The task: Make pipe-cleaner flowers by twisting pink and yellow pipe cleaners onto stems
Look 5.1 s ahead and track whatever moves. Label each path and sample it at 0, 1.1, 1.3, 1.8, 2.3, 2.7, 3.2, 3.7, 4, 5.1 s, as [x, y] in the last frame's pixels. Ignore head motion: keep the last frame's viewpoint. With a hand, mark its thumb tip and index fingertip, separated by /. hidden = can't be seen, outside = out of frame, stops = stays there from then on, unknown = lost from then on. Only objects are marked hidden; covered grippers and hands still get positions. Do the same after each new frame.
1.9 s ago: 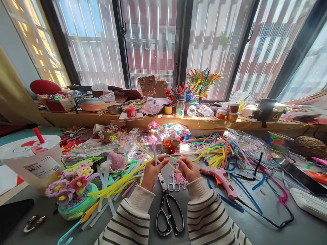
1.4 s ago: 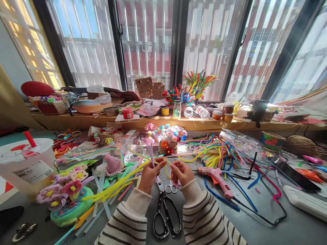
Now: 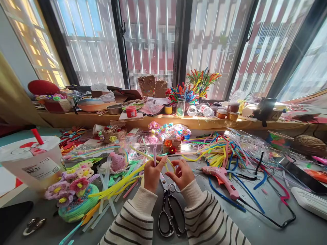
bunch of pink pipe cleaners: [155, 162] [154, 162] [153, 161] [153, 161] [158, 162] [164, 166] [168, 167] [171, 176] [169, 177] [160, 164]
yellow pipe cleaner: [166, 158] [164, 160] [163, 159] [164, 158] [171, 161] [177, 166] [179, 168] [185, 176] [185, 173] [176, 165]
left hand: [165, 158]/[165, 161] [163, 158]/[163, 160] [163, 157]/[163, 160] [163, 157]/[162, 159] [169, 161]/[167, 166] [177, 168]/[173, 175] [178, 169]/[181, 175] [182, 182]/[183, 192] [180, 181]/[180, 190] [176, 169]/[171, 172]
right hand: [166, 171]/[171, 165] [171, 170]/[170, 173] [170, 170]/[169, 174] [172, 168]/[170, 173] [184, 158]/[182, 162] [193, 157]/[190, 159] [184, 158]/[182, 164] [182, 161]/[175, 168] [197, 156]/[193, 158] [193, 156]/[194, 159]

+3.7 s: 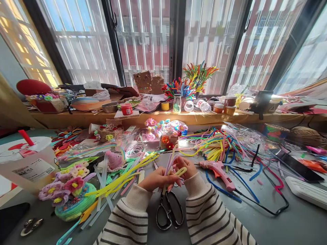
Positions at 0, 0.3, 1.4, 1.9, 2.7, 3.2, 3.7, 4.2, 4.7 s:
bunch of pink pipe cleaners: [167, 171] [165, 172] [157, 160] [152, 161] stops
yellow pipe cleaner: [181, 171] [181, 168] [173, 161] [171, 165] [173, 162] [171, 164] [172, 164] [172, 160] [172, 163]
left hand: [178, 177]/[180, 186] [176, 176]/[176, 185] [173, 164]/[168, 168] [168, 160]/[168, 158] [170, 162]/[169, 164] [169, 161]/[168, 161] [169, 160]/[168, 162] [169, 159]/[162, 163] [168, 159]/[164, 161]
right hand: [178, 157]/[172, 164] [193, 151]/[189, 153] [189, 151]/[191, 153] [184, 153]/[186, 157] [187, 152]/[189, 155] [176, 158]/[176, 159] [180, 155]/[175, 157] [190, 152]/[188, 152] [183, 154]/[185, 153]

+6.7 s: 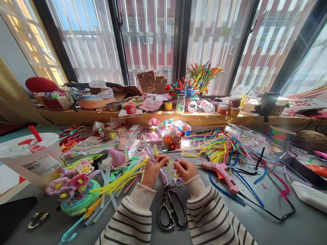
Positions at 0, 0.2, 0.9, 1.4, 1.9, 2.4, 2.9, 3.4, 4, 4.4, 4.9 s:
left hand: [169, 159]/[167, 160] [170, 159]/[165, 162] [169, 160]/[160, 164] [170, 159]/[162, 165] [169, 159]/[159, 166] [167, 157]/[161, 162] [165, 157]/[162, 159] [166, 157]/[161, 162] [168, 158]/[167, 160] stops
right hand: [174, 162]/[173, 170] [174, 162]/[174, 169] [174, 161]/[175, 171] [174, 162]/[176, 170] [174, 161]/[175, 170] [169, 168]/[171, 159] [170, 167]/[172, 162] [173, 163]/[173, 162] [176, 161]/[175, 161] stops

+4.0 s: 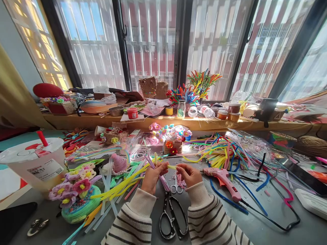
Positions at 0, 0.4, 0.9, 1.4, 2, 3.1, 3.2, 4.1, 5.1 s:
bunch of pink pipe cleaners: [156, 169] [156, 170] [156, 170] [156, 171] [155, 171] [160, 176] [161, 176] [166, 181] [164, 181]
left hand: [169, 164]/[168, 165] [169, 164]/[168, 165] [170, 164]/[167, 166] [169, 164]/[167, 166] [166, 163]/[162, 165] [170, 166]/[165, 167] [171, 166]/[165, 170] [178, 170]/[180, 172] [173, 165]/[171, 169]
right hand: [177, 167]/[176, 167] [177, 167]/[177, 166] [178, 166]/[177, 165] [177, 167]/[178, 163] [176, 168]/[176, 169] [181, 164]/[181, 162] [183, 164]/[181, 162] [179, 166]/[178, 168] [180, 165]/[177, 164]

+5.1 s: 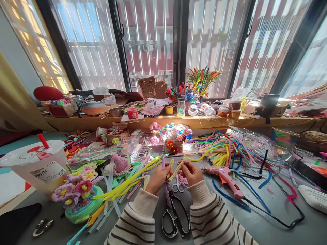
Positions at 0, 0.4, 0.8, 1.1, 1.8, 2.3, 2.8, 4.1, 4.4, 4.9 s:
left hand: [174, 164]/[172, 168] [180, 172]/[179, 176] [181, 174]/[180, 178] [180, 170]/[176, 174] [181, 174]/[177, 175] [181, 174]/[178, 181] [181, 173]/[178, 180] [182, 174]/[179, 181] [182, 174]/[181, 181] [183, 176]/[182, 177]

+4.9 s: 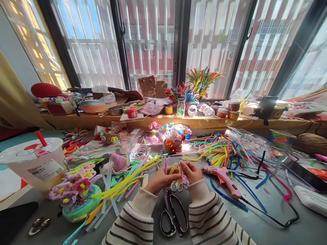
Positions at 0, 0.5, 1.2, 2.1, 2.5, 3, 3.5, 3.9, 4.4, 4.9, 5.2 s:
yellow pipe cleaner: [175, 168] [176, 169] [176, 171] [175, 173] [175, 172] [176, 173] [178, 175] [176, 175] [175, 174] [174, 173] [172, 171]
left hand: [182, 176]/[181, 177] [183, 177]/[179, 175] [173, 160]/[175, 168] [176, 167]/[178, 167] [176, 167]/[175, 165] [176, 167]/[176, 168] [178, 170]/[178, 170] [178, 169]/[176, 169] [175, 168]/[174, 170] [176, 167]/[174, 167] [174, 164]/[173, 164]
right hand: [181, 162]/[181, 167] [180, 162]/[183, 171] [183, 161]/[181, 163] [177, 165]/[178, 166] [177, 165]/[176, 164] [176, 167]/[176, 166] [177, 166]/[177, 168] [177, 166]/[175, 168] [176, 168]/[174, 170] [174, 169]/[172, 169] [173, 169]/[171, 167]

